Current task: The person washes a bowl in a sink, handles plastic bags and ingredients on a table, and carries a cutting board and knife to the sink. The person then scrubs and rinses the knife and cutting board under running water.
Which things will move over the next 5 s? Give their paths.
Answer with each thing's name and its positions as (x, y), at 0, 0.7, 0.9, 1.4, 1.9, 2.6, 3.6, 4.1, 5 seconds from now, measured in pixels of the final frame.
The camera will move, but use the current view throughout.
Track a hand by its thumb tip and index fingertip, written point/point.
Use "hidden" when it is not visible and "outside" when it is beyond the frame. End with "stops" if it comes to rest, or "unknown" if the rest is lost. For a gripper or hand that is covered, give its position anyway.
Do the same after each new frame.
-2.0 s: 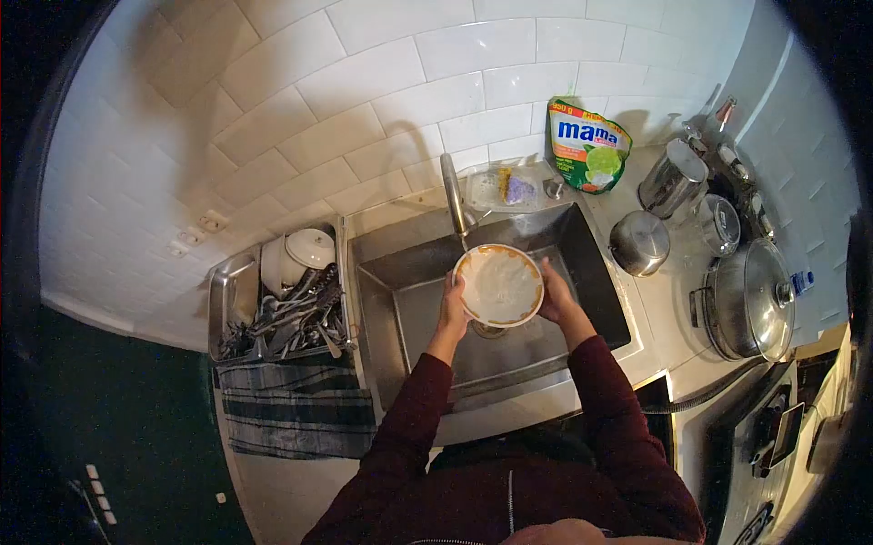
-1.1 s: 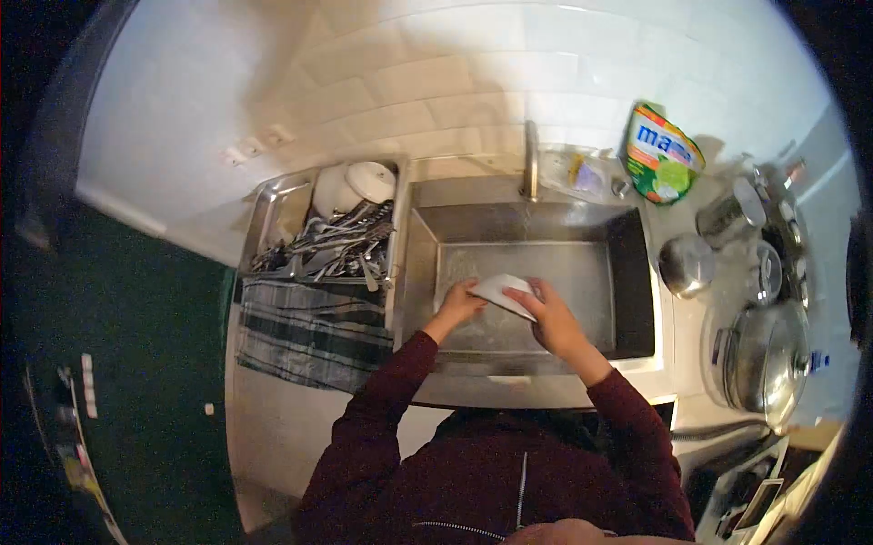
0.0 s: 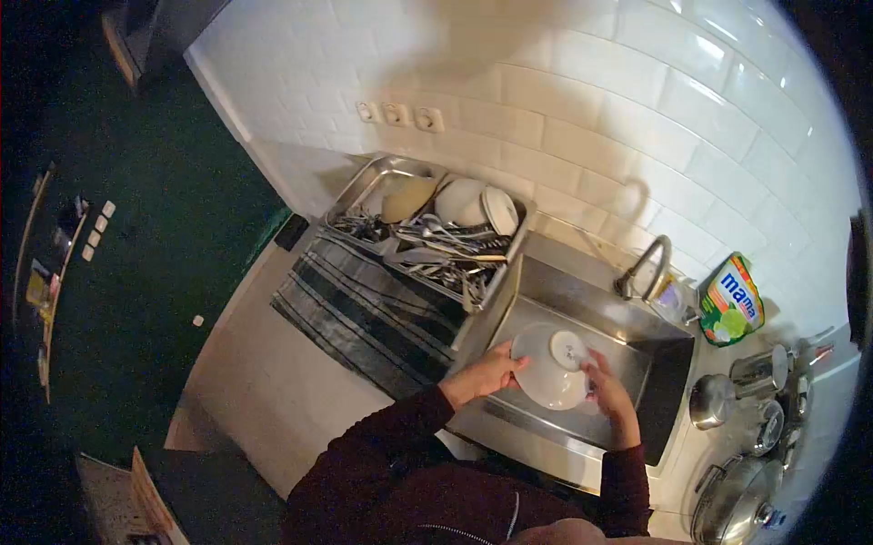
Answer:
white ceramic bowl: (554, 365) (395, 188) (402, 193) (408, 188) hidden hidden hidden hidden hidden
left hand: (526, 357)/(531, 345) (377, 175)/(384, 178) (387, 185)/(397, 191) (422, 186)/(432, 188) unknown
right hand: (588, 361)/(588, 349) (391, 178)/(418, 183) (399, 181)/(422, 189) (379, 221)/(386, 219) unknown

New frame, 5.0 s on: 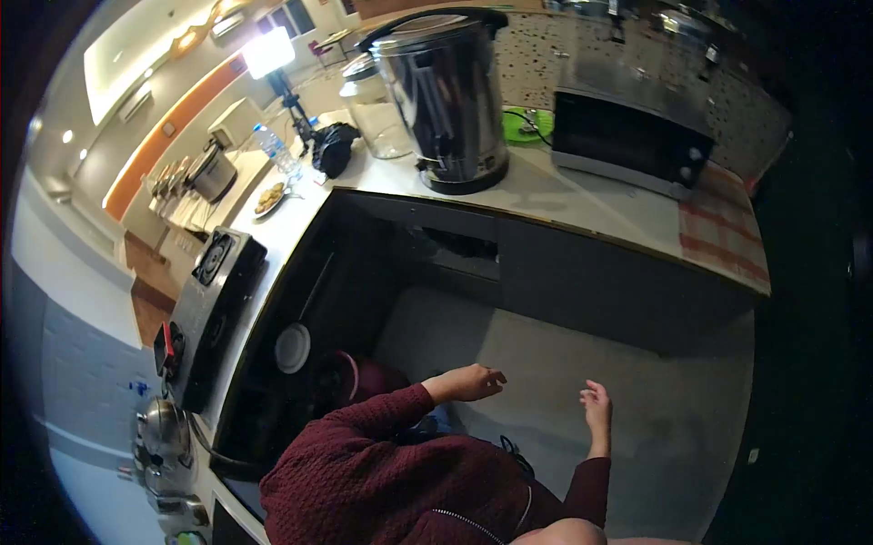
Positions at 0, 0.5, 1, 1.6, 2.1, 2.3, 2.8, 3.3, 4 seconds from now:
black plastic bag with a bottle inside: (333, 149) (333, 149) (333, 149) (335, 145) (329, 118) (320, 118) (314, 148) (318, 194) (696, 342)
left hand: (497, 386)/(500, 380) (339, 260)/(343, 257) (291, 218)/(292, 218) (304, 130)/(304, 125) (301, 91)/(299, 86) (285, 84)/(283, 83) (277, 126)/(284, 111) (290, 191)/(301, 149) (703, 313)/(699, 285)
right hand: (585, 392)/(587, 385) (415, 254)/(416, 250) (351, 183)/(354, 176) (341, 154)/(347, 144) (320, 142)/(329, 130) (324, 145)/(330, 130) (313, 161)/(312, 148) (329, 204)/(322, 184) (700, 369)/(712, 331)

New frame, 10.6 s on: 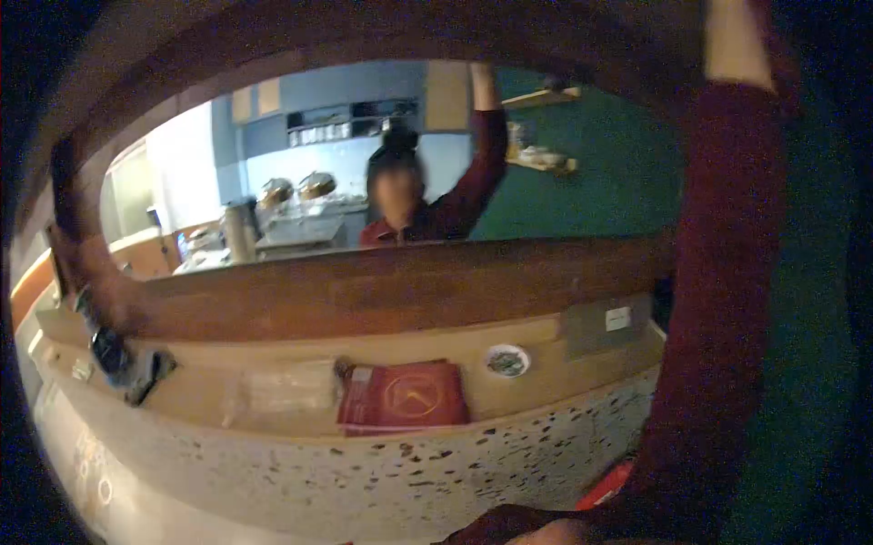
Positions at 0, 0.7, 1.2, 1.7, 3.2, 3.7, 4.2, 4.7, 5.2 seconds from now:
left hand: outside/(357, 539) outside unknown
right hand: outside (169, 496)/(184, 475) (121, 449)/(125, 441) unknown

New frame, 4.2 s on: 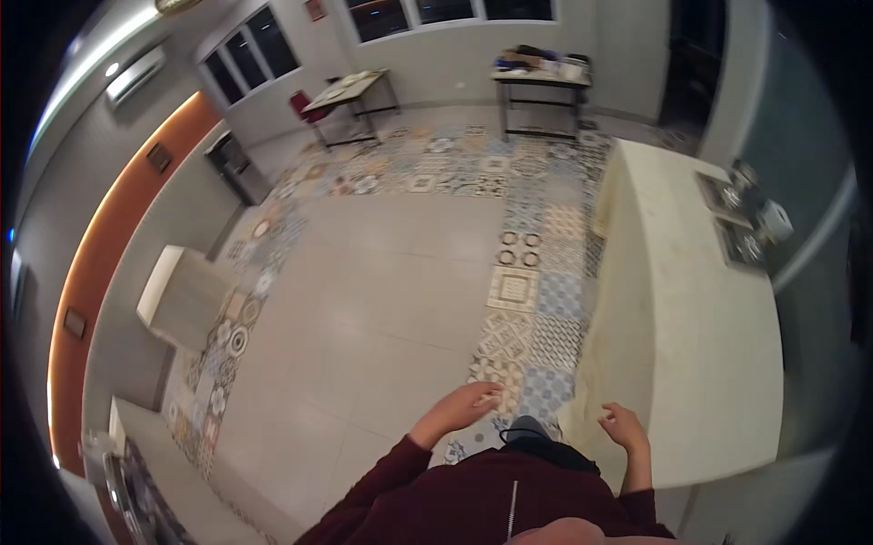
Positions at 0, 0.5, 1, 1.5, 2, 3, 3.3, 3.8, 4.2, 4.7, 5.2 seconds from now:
white plate partly filled with shredded cabbage: hidden (336, 93) (336, 93) (336, 93) (336, 93) (336, 93) (336, 93) (336, 93) (335, 91) (344, 89) (354, 95)
left hand: (495, 401)/(498, 387) (383, 217)/(385, 217) (341, 150)/(343, 150) (344, 99)/(345, 99) (331, 104)/(331, 106) (330, 81)/(331, 82) (319, 91)/(320, 92) (326, 91)/(326, 91) (331, 92)/(329, 96) (341, 90)/(342, 94) (342, 84)/(343, 85)
right hand: (601, 421)/(606, 408) (476, 202)/(477, 196) (374, 149)/(374, 149) (404, 118)/(408, 119) (354, 95)/(354, 96) (355, 73)/(356, 73) (339, 85)/(340, 86) (341, 89)/(344, 88) (342, 90)/(345, 89) (351, 91)/(353, 89) (361, 95)/(363, 93)

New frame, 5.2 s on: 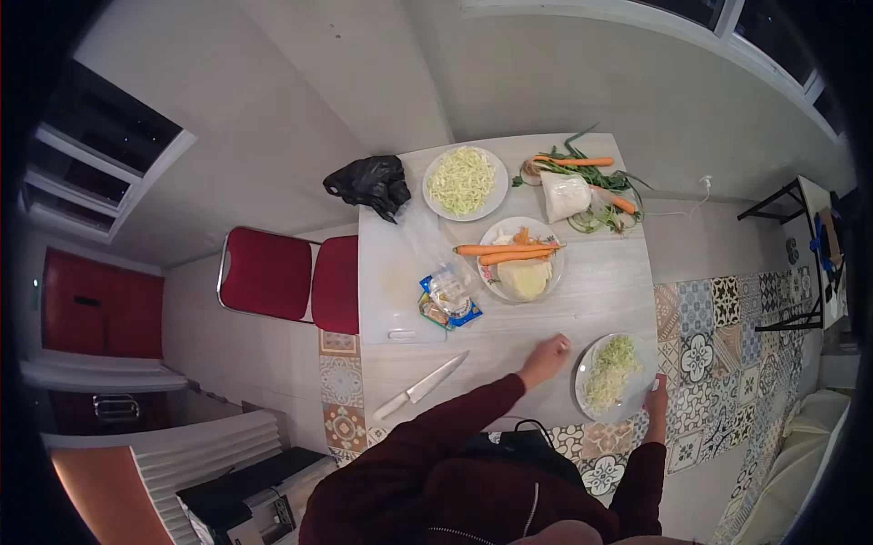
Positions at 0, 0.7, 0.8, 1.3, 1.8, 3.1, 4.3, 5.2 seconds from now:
clear plastic bag: (426, 253) (417, 250) (414, 258) (459, 277) (507, 329) (583, 337) (652, 435) (653, 422)
kitchen knife with white handle: (420, 387) (420, 387) (420, 387) (420, 387) hidden (387, 323) (421, 373) (421, 373)
left hand: (569, 351)/(567, 347) (411, 257)/(409, 261) (403, 266)/(402, 268) (447, 289)/(446, 291) (494, 347)/(492, 331) (400, 338)/(386, 335) (620, 410)/(623, 412) (622, 408)/(624, 412)
right hand: (652, 390)/(657, 377) (603, 349)/(612, 329) (576, 345)/(582, 325) (500, 341)/(500, 333) (547, 364)/(546, 354) (608, 403)/(603, 387) (679, 474)/(683, 466) (694, 457)/(693, 463)

